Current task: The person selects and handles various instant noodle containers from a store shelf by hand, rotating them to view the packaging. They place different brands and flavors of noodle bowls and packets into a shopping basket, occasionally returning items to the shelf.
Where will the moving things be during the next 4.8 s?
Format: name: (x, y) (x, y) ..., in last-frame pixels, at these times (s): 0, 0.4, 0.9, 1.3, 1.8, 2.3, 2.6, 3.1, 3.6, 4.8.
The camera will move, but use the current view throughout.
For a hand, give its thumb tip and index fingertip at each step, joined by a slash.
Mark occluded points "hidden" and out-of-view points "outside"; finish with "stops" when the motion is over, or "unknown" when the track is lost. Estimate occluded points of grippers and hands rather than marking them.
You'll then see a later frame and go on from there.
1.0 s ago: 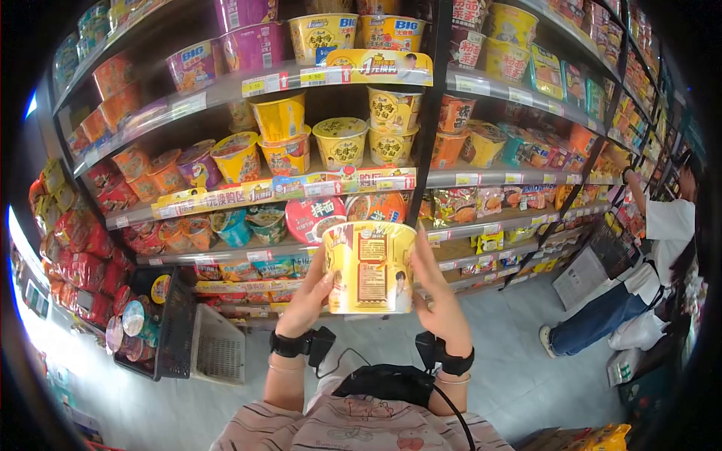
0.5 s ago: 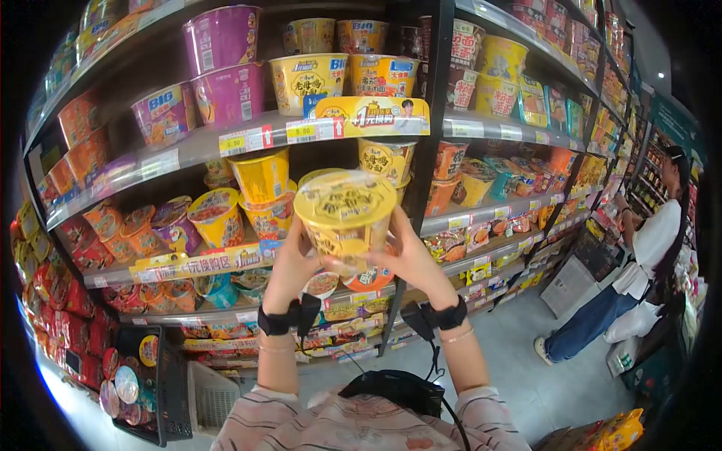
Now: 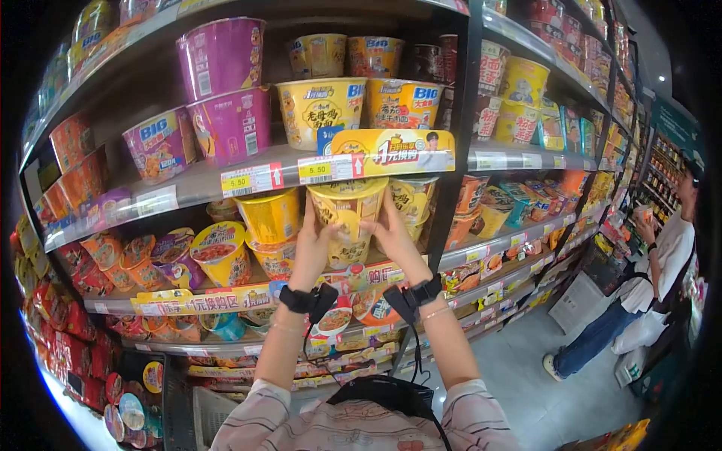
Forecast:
yellow instant noodle bowl: (347, 212) (341, 212) (350, 189) stops
teal instant noodle bowl: (133, 413) (133, 413) (133, 413) (133, 413) (133, 413) (132, 413) (128, 411) (155, 420) outside outside
left hand: (336, 227)/(312, 194) (334, 218)/(309, 191) (298, 377)/(279, 350) outside outside (146, 440)/(133, 430) (143, 437)/(123, 421) outside/(117, 411) outside/(188, 438) outside
right hand: (362, 222)/(383, 184) (355, 214)/(376, 184) (431, 302)/(420, 293) (401, 378)/(394, 370) (239, 437)/(231, 430) (147, 423)/(137, 396) (139, 428)/(136, 400) (170, 448)/(168, 407) outside outside

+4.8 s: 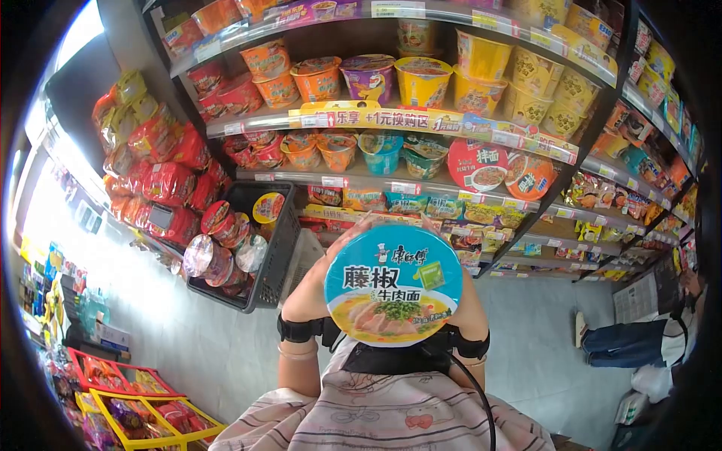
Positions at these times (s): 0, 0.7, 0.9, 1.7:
teal instant noodle bowl: (394, 284) (429, 268) (426, 264) (402, 263)
left hand: (370, 298)/(360, 231) (388, 269)/(382, 233) (388, 265)/(381, 230) (341, 248)/(351, 223)
right hand: (413, 311)/(429, 238) (469, 263)/(464, 244) (472, 259)/(460, 244) (457, 245)/(435, 231)

